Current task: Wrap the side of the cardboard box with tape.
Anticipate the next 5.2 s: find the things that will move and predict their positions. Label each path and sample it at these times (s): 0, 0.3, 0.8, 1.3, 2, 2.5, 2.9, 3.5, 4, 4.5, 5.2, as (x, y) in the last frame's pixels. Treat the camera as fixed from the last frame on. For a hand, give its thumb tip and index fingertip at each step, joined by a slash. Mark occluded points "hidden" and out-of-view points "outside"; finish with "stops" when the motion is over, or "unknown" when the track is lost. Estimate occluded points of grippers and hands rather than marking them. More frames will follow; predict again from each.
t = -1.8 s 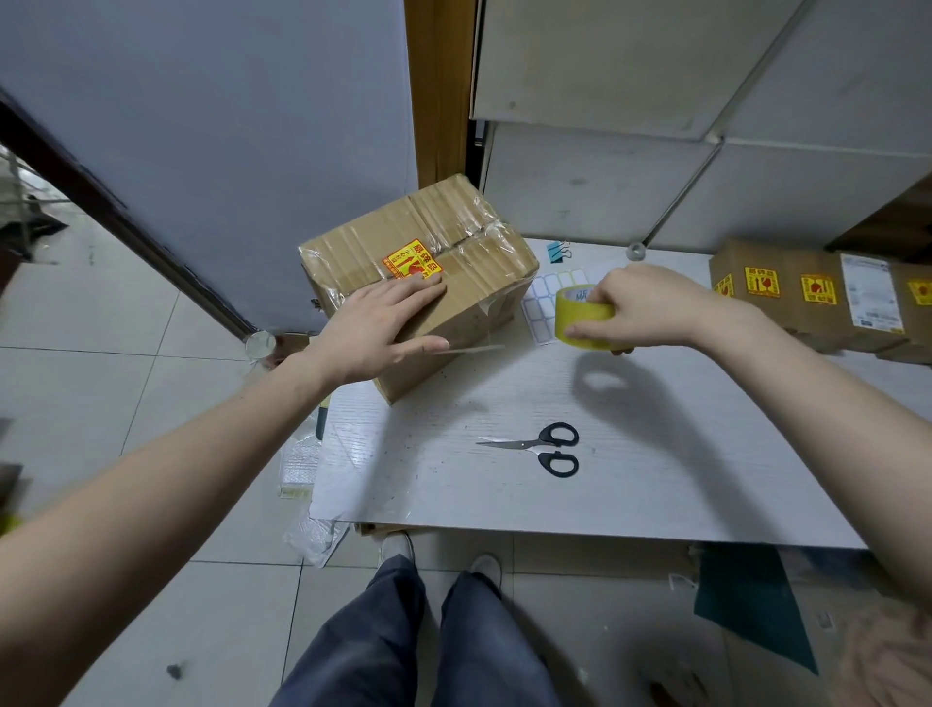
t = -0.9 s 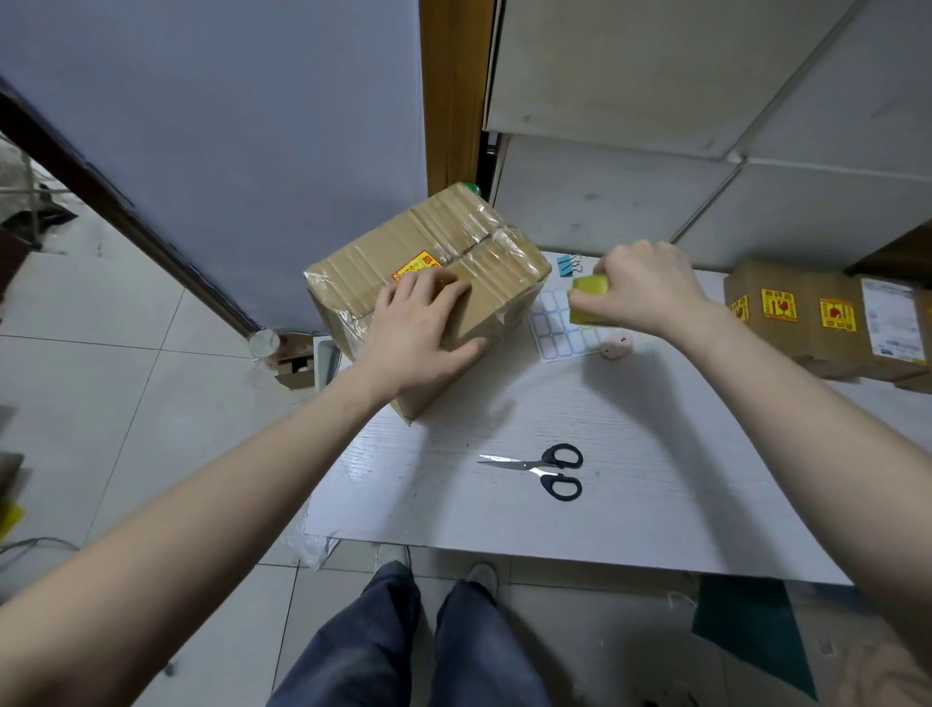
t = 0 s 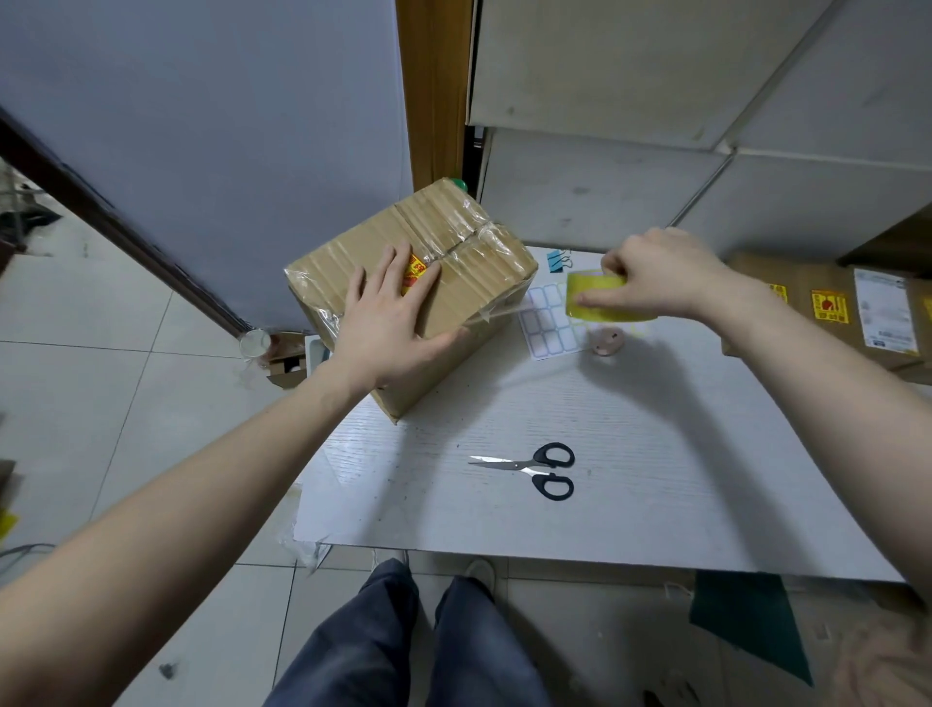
large taped cardboard box: (412, 286) (417, 292) (423, 305) (422, 307) (421, 298) (420, 300) (420, 302) (421, 299) (426, 291) stops
yellowish packing tape roll: (600, 296) (598, 282) (586, 322) (569, 318) (572, 318) (571, 317) (573, 316) (572, 318) (583, 330) (573, 337) (579, 327)
left hand: (465, 326)/(434, 258) (460, 335)/(441, 266) (443, 358)/(445, 282) (433, 323)/(445, 285) (509, 348)/(527, 305) (479, 337)/(516, 313) (397, 346)/(416, 332) (360, 357)/(384, 333) (363, 302)/(332, 274) (416, 307)/(413, 260) (503, 363)/(542, 309)
right hand: (574, 291)/(633, 286) (570, 280)/(622, 283) (555, 314)/(602, 325) (529, 313)/(577, 313) (534, 312)/(582, 298) (537, 307)/(578, 303) (536, 310)/(579, 292) (531, 311)/(577, 294) (530, 298)/(532, 294) (525, 318)/(534, 298) (604, 398)/(601, 380)

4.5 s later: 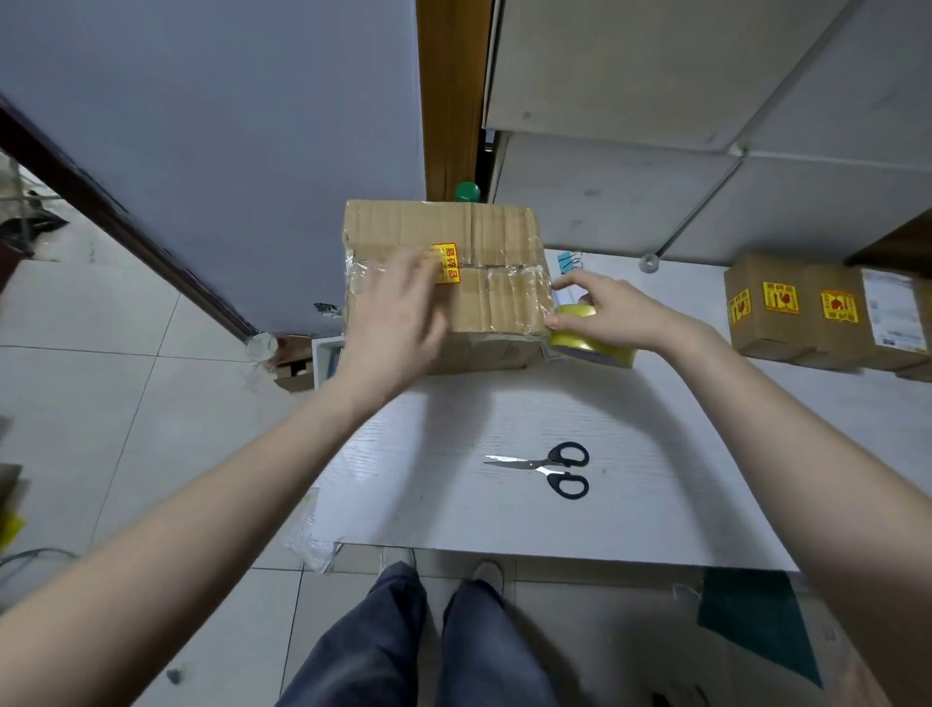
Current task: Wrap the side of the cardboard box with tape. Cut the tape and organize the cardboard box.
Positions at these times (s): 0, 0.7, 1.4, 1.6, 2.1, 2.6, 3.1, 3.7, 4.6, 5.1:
large taped cardboard box: (444, 283) (448, 289) (451, 291) (451, 291) (444, 282) (441, 285) (441, 301) (438, 310) (455, 290) (456, 285)
yellowish packing tape roll: (590, 335) (596, 325) (596, 325) (596, 325) (594, 323) (598, 359) (641, 366) (685, 380) (634, 438) (560, 452)
black-handled scissors: (548, 466) (548, 466) (569, 449) (641, 405) (648, 288) (620, 312) (612, 326) (662, 332) (627, 386) (627, 399)
left hand: (436, 306)/(433, 260) (521, 362)/(559, 308) (495, 401)/(535, 373) (510, 335)/(538, 296) (566, 343)/(544, 262) (547, 367)/(546, 303) (545, 391)/(539, 331) (556, 383)/(540, 334) (541, 389)/(535, 344) (522, 362)/(539, 332)
right hand: (543, 317)/(550, 298) (621, 396)/(618, 378) (587, 462)/(601, 455) (653, 427)/(654, 422) (608, 311)/(637, 300) (595, 350)/(636, 335) (621, 341)/(633, 317) (649, 367)/(683, 352) (621, 411)/(645, 407) (610, 428)/(651, 421)

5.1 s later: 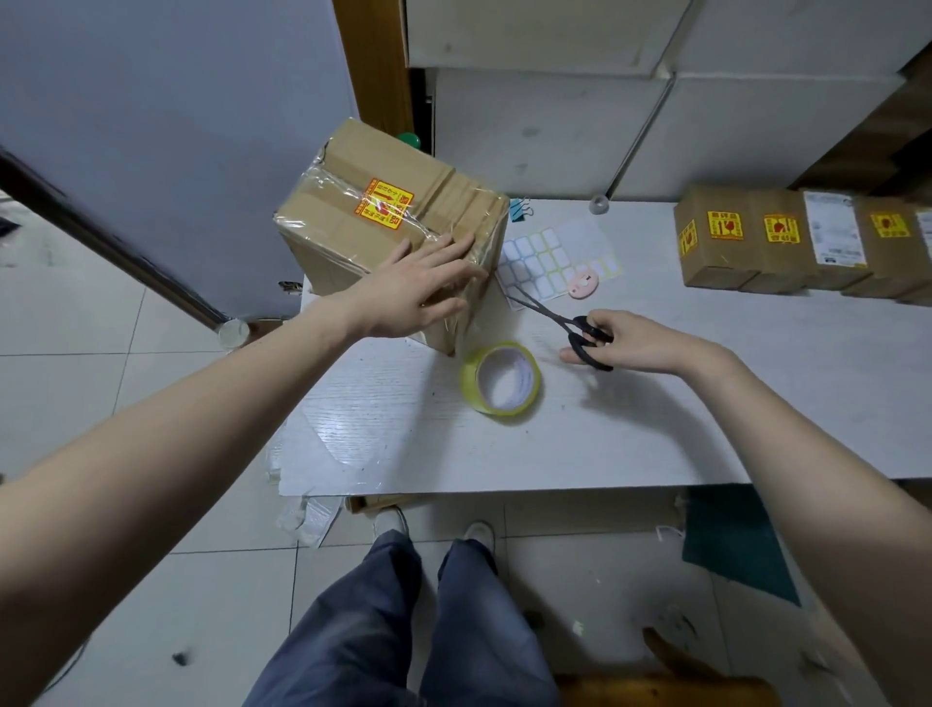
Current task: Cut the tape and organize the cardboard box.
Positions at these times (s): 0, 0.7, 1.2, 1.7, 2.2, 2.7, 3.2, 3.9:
yellowish packing tape roll: (501, 380) (501, 380) (500, 369) (494, 407) (479, 412) (477, 413) (481, 417) (493, 424)
black-handled scissors: (569, 327) (561, 333) (552, 336) (561, 342) (541, 359) (531, 361) (527, 369) (572, 357)
left hand: (464, 299)/(481, 269) (438, 329)/(416, 365) (477, 364)/(463, 366) (500, 412)/(485, 395) (483, 424)/(486, 416) (484, 424)/(488, 418) (484, 415)/(471, 417) (497, 427)/(484, 423)
right hand: (555, 356)/(594, 346) (550, 360)/(594, 348) (544, 364)/(586, 343) (557, 372)/(577, 348) (537, 385)/(560, 372) (533, 387)/(564, 373) (528, 403)/(548, 361) (546, 379)/(557, 386)

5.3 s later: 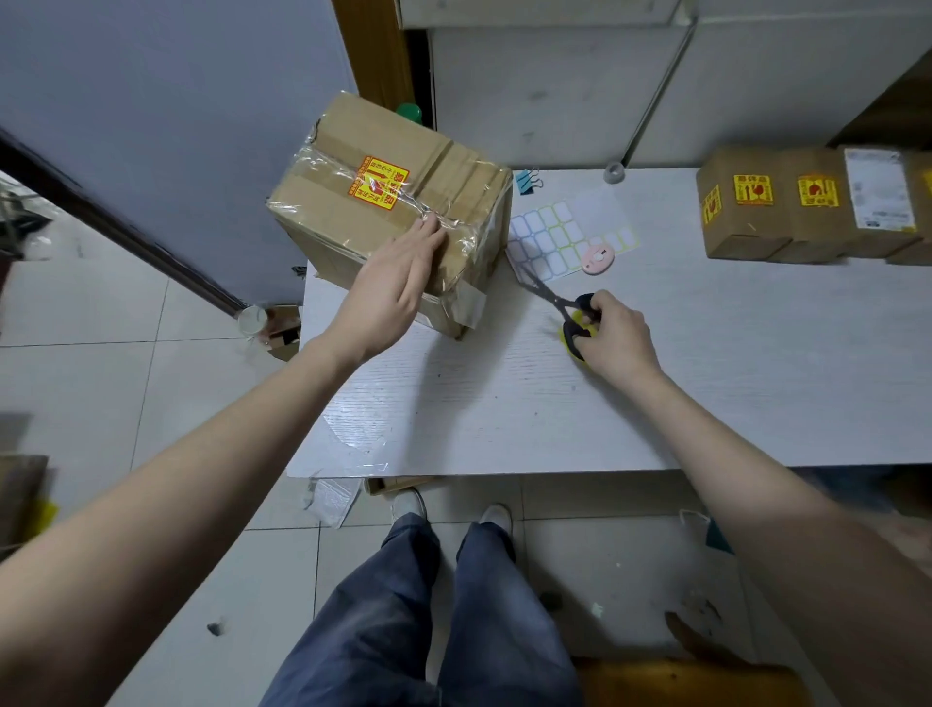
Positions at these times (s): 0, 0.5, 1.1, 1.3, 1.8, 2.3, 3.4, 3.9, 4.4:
black-handled scissors: (562, 303) (560, 269) (548, 270) (574, 262) (584, 275) (582, 227) (478, 234) (469, 222) (472, 184)
left hand: (425, 251)/(443, 226) (442, 276)/(456, 259) (432, 277)/(446, 266) (442, 282)/(447, 266) (453, 303)/(462, 281) (464, 293)/(453, 281) (435, 310)/(414, 305) (427, 289)/(419, 286) (428, 285)/(439, 271)
right hand: (578, 331)/(579, 312) (520, 289)/(541, 287) (522, 310)/(527, 293) (534, 307)/(555, 288) (541, 320)/(566, 302) (551, 281)/(579, 255) (487, 262)/(490, 239) (475, 248)/(479, 222) (482, 209)/(493, 184)

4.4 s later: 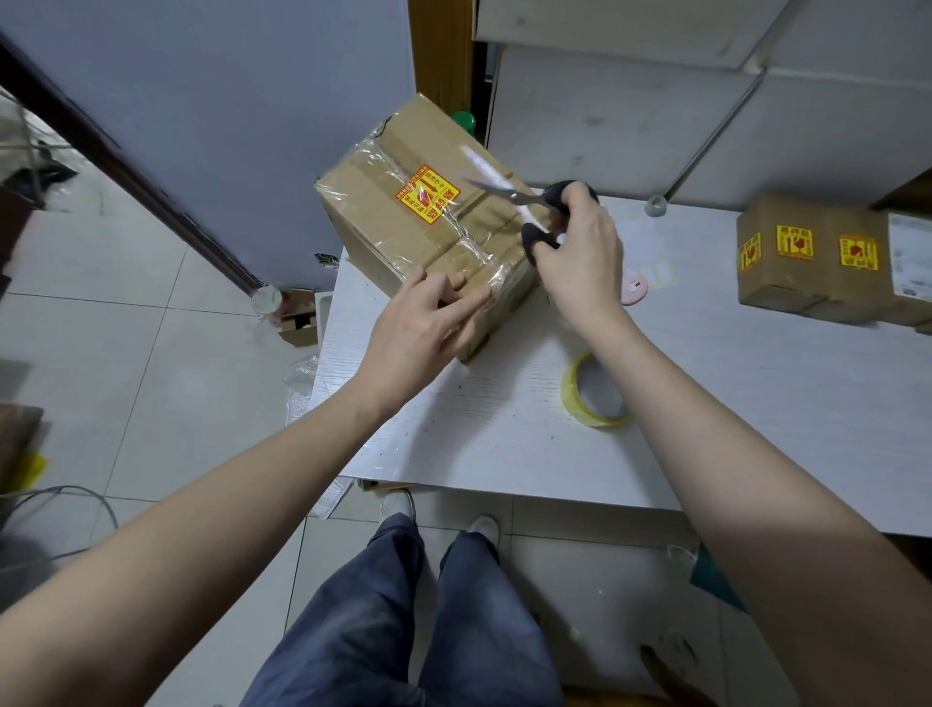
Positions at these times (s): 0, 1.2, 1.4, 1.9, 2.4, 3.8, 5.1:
large taped cardboard box: (434, 222) (454, 203) (454, 203) (452, 210) (456, 225) (488, 174) (479, 200)
black-handled scissors: (527, 204) (543, 210) (543, 210) (540, 209) (542, 167) (562, 182) (636, 103)
left hand: (472, 300)/(483, 287) (517, 272)/(508, 242) (513, 272)/(507, 239) (397, 303)/(469, 258) (413, 194)/(394, 198) (486, 240)/(520, 222) (389, 153)/(365, 121)
right hand: (534, 231)/(548, 207) (530, 249)/(560, 215) (532, 244)/(561, 217) (532, 240)/(557, 219) (519, 188)/(542, 200) (542, 227)/(569, 214) (608, 129)/(635, 139)

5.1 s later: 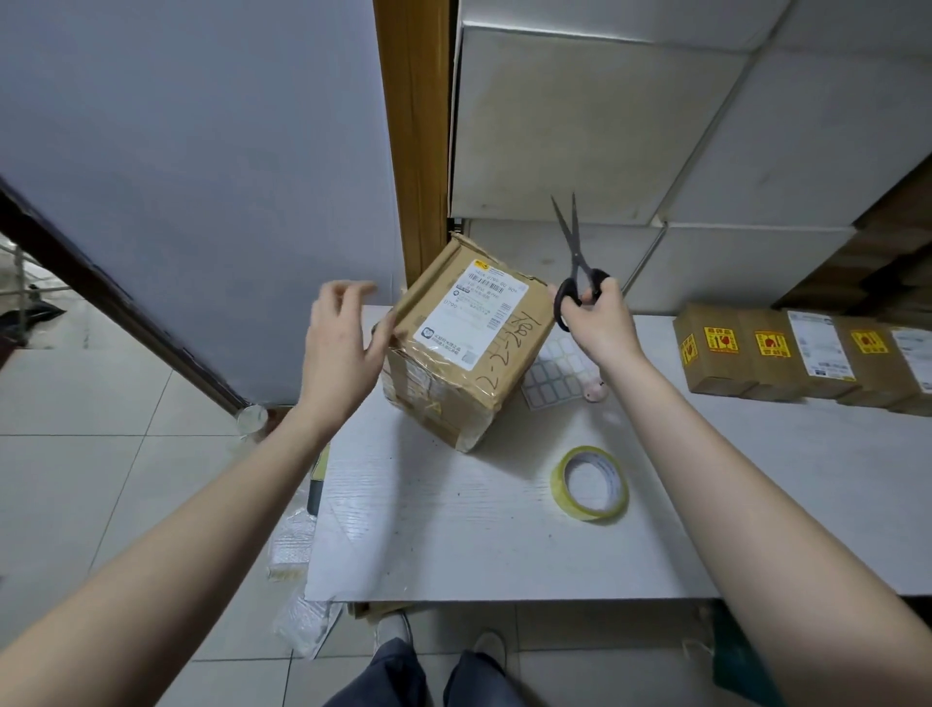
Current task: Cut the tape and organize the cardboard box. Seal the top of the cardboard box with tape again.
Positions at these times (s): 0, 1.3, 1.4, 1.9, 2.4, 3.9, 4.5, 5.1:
large taped cardboard box: (466, 338) (466, 366) (467, 363) (460, 358) (462, 356) (468, 372) stops
yellowish packing tape roll: (588, 484) (588, 484) (588, 484) (588, 484) (588, 484) (597, 460) (590, 376) (534, 331)
black-handled scissors: (577, 264) (536, 365) (533, 364) (518, 361) (554, 390) (618, 483) (627, 481) (627, 481)
left hand: (394, 312)/(373, 288) (397, 369)/(413, 365) (444, 381)/(423, 357) (452, 385)/(407, 340) (478, 379)/(471, 336) (560, 465)/(586, 456) (571, 323)/(589, 307) (538, 306)/(529, 267)
right hand: (559, 282)/(580, 286) (516, 398)/(540, 395) (515, 396)/(537, 392) (502, 393)/(528, 395) (550, 411)/(556, 421) (635, 492)/(631, 488) (598, 363)/(590, 384) (542, 326)/(522, 326)

